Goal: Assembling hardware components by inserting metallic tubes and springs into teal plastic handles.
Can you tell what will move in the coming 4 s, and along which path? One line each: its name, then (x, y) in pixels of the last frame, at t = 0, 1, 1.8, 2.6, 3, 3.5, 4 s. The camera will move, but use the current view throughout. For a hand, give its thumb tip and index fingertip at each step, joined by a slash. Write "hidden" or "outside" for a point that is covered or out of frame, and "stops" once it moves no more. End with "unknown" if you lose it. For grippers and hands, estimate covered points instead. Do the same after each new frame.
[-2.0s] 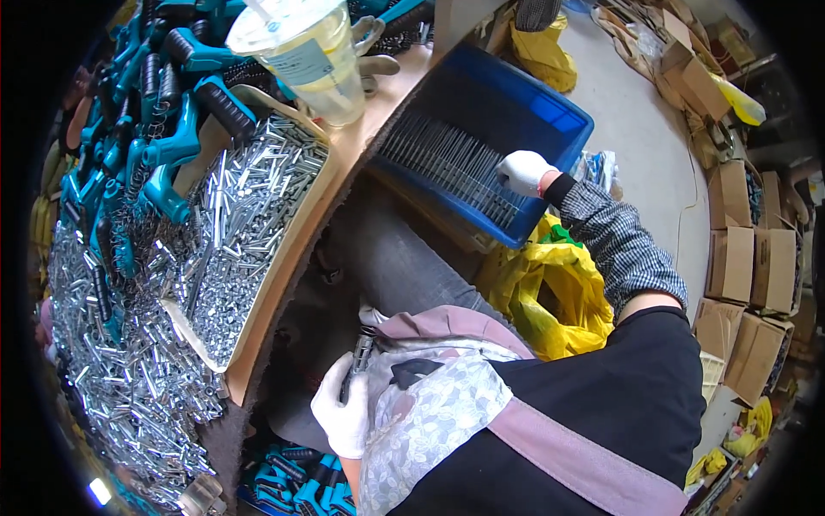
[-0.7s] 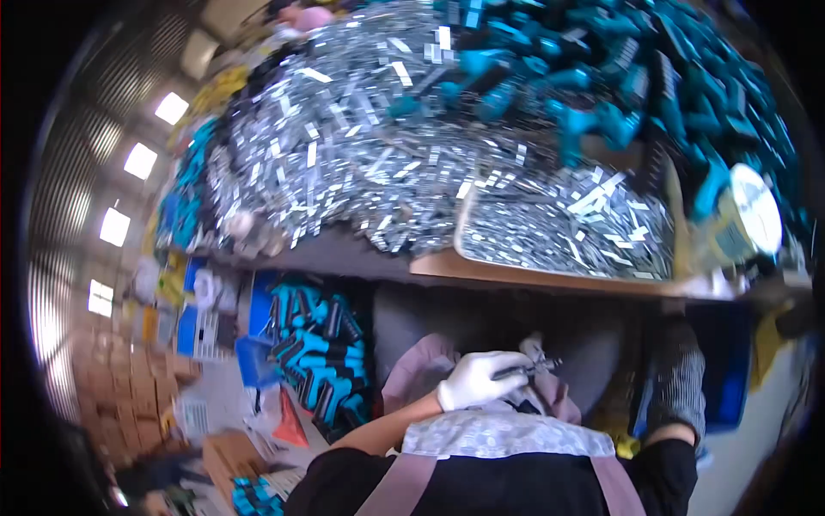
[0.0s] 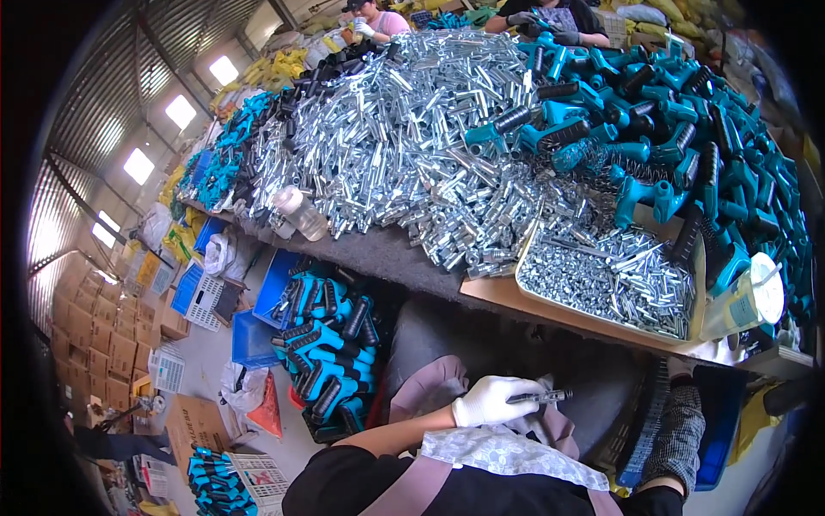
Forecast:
metal valve tube with spring: (538, 397) (450, 329) (431, 296) (449, 351) (450, 355) (456, 366) (463, 372)
thin steel rod: hidden (466, 364) (449, 336) (524, 342) (524, 342) (509, 357) (502, 369)
left hand: (533, 408)/(540, 389) (448, 347)/(450, 327) (429, 318)/(429, 295) (445, 364)/(446, 342) (445, 367)/(447, 347) (451, 376)/(455, 357) (456, 384)/(462, 363)
right hand: (666, 353)/(672, 349) (472, 375)/(473, 363) (463, 353)/(460, 338) (543, 344)/(544, 337) (543, 344)/(544, 337) (507, 365)/(510, 356) (484, 383)/(496, 365)

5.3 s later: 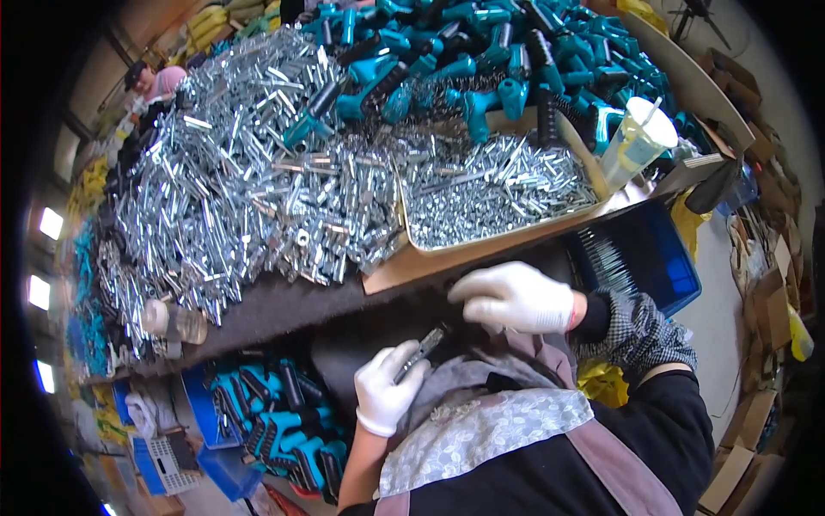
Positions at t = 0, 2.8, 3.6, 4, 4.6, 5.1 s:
metal valve tube with spring: (421, 351) (431, 340) (459, 345) (473, 347) (457, 344) hidden
teal plastic handle with black grip: hidden (533, 281) (451, 382) (468, 350) (449, 353) (445, 361)
left hand: (422, 363)/(414, 347) (434, 357)/(424, 335) (467, 400)/(462, 360) (470, 374)/(462, 339) (455, 372)/(447, 341) (455, 375)/(446, 345)
right hand: (471, 313)/(459, 297) (562, 277)/(544, 257) (462, 382)/(446, 355) (491, 201)/(492, 196) (476, 325)/(470, 321) (477, 343)/(474, 339)

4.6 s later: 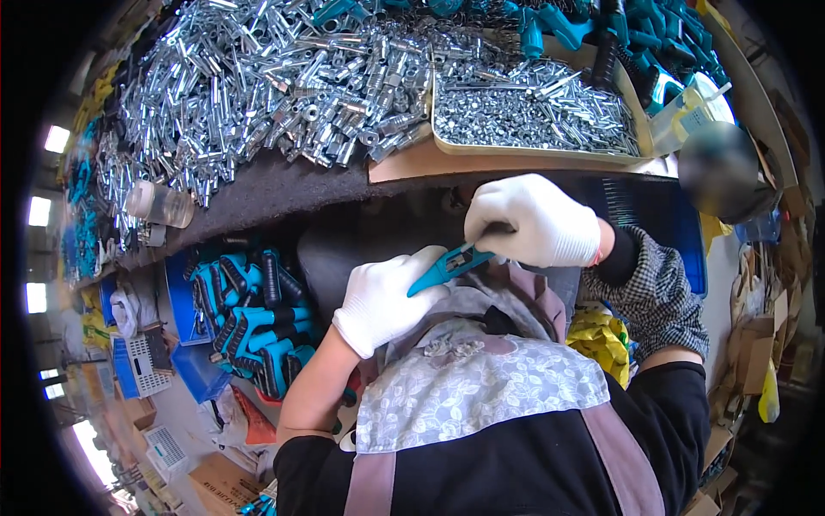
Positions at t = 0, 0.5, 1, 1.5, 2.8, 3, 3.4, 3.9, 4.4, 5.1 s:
metal valve tube with spring: (458, 259) hidden hidden hidden (455, 252) (449, 245) hidden hidden hidden hidden
teal plastic handle with black grip: (447, 267) (440, 276) (442, 277) (454, 290) (452, 253) (445, 247) (446, 264) (448, 268) (438, 265) (429, 222)
small metal pin: (469, 252) (462, 268) hidden hidden hidden hidden hidden hidden hidden hidden
left hand: (450, 290)/(448, 253) (448, 294)/(446, 259) (448, 293)/(445, 260) (458, 306)/(461, 272) (448, 280)/(440, 240) (440, 273)/(433, 233) (442, 280)/(443, 212) (447, 286)/(454, 218) (449, 281)/(440, 227) (425, 249)/(423, 222)
right hand: (486, 241)/(480, 235) (481, 263)/(478, 258) (473, 266)/(469, 261) (477, 296)/(480, 279) (508, 105)/(514, 97) (513, 99)/(512, 91) (443, 249)/(447, 242) (456, 256)/(457, 242) (464, 275)/(453, 246) (507, 120)/(507, 112)

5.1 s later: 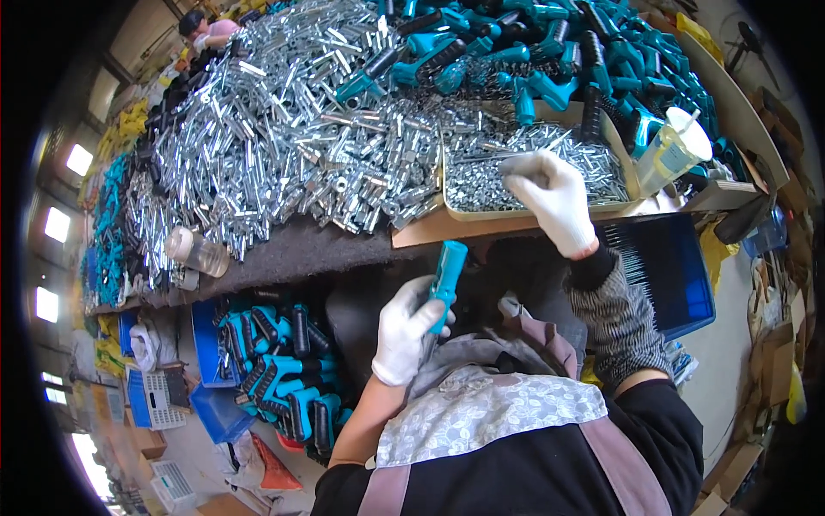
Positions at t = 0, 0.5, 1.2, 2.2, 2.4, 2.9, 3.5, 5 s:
teal plastic handle with black grip: (446, 281) (449, 275) (451, 294) (399, 300) (374, 316) (340, 326) (307, 339) (294, 342)
left hand: (443, 304)/(441, 281) (451, 309)/(441, 281) (438, 298)/(450, 288) (392, 321)/(403, 296) (367, 335)/(381, 310) (332, 345)/(346, 319) (301, 359)/(314, 332) (280, 359)/(305, 340)
right hand: (508, 187)/(508, 180) (455, 294)/(467, 280) (440, 302)/(445, 279) (390, 307)/(392, 287) (374, 320)/(371, 295) (375, 270)/(369, 270) (326, 302)/(324, 298) (205, 255)/(193, 247)

